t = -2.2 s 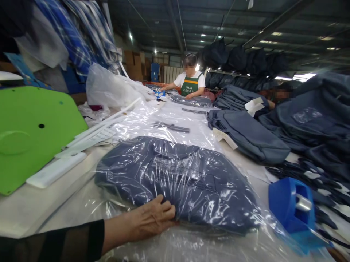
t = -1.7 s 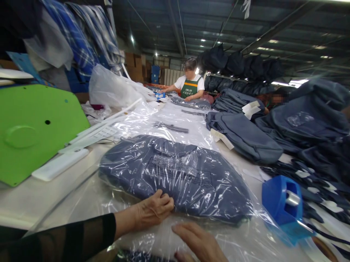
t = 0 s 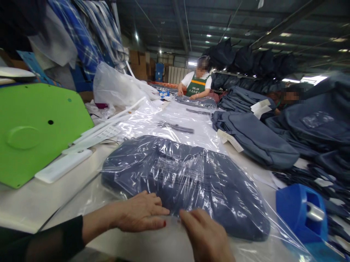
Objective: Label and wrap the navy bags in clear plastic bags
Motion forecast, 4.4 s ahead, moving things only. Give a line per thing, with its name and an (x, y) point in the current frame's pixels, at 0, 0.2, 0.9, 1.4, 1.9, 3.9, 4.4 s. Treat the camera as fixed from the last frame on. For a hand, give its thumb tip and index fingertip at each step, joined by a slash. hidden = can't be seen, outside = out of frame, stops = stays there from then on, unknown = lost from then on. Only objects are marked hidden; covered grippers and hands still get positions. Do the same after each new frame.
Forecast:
navy bag in clear plastic wrap: (182, 185) (185, 183) (189, 172) (186, 175) (186, 180) (170, 176) (173, 177)
left hand: (167, 224)/(167, 223) (165, 208)/(162, 209) (87, 207)/(104, 197) (113, 159)/(107, 173) (126, 157)/(128, 162) (182, 178)/(175, 184) (183, 175)/(173, 182)
right hand: (186, 206)/(179, 210) (184, 181)/(187, 190) (184, 180)/(186, 187) stops

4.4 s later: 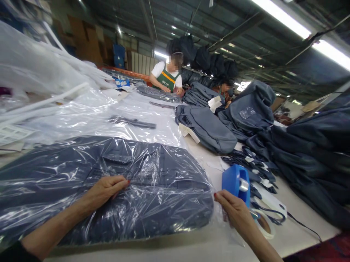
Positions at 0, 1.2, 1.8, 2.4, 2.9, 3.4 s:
navy bag in clear plastic wrap: (112, 188) (113, 187) (117, 187) (126, 179) (122, 181) (122, 181)
right hand: (212, 193)/(215, 206) (208, 261)/(190, 238) (209, 190)/(212, 200) (215, 180)/(217, 190) (206, 184)/(208, 194) (202, 188)/(205, 193)

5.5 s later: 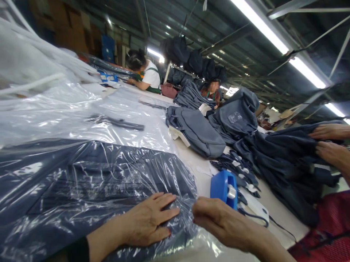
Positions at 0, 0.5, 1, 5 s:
navy bag in clear plastic wrap: (93, 193) (107, 188) (99, 194) (95, 193)
right hand: (196, 217)/(201, 227) (217, 203)/(217, 215) unknown

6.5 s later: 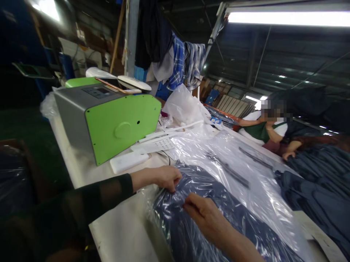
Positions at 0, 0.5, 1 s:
right hand: (185, 205)/(187, 213) (189, 198)/(191, 205) (183, 194)/(185, 197)

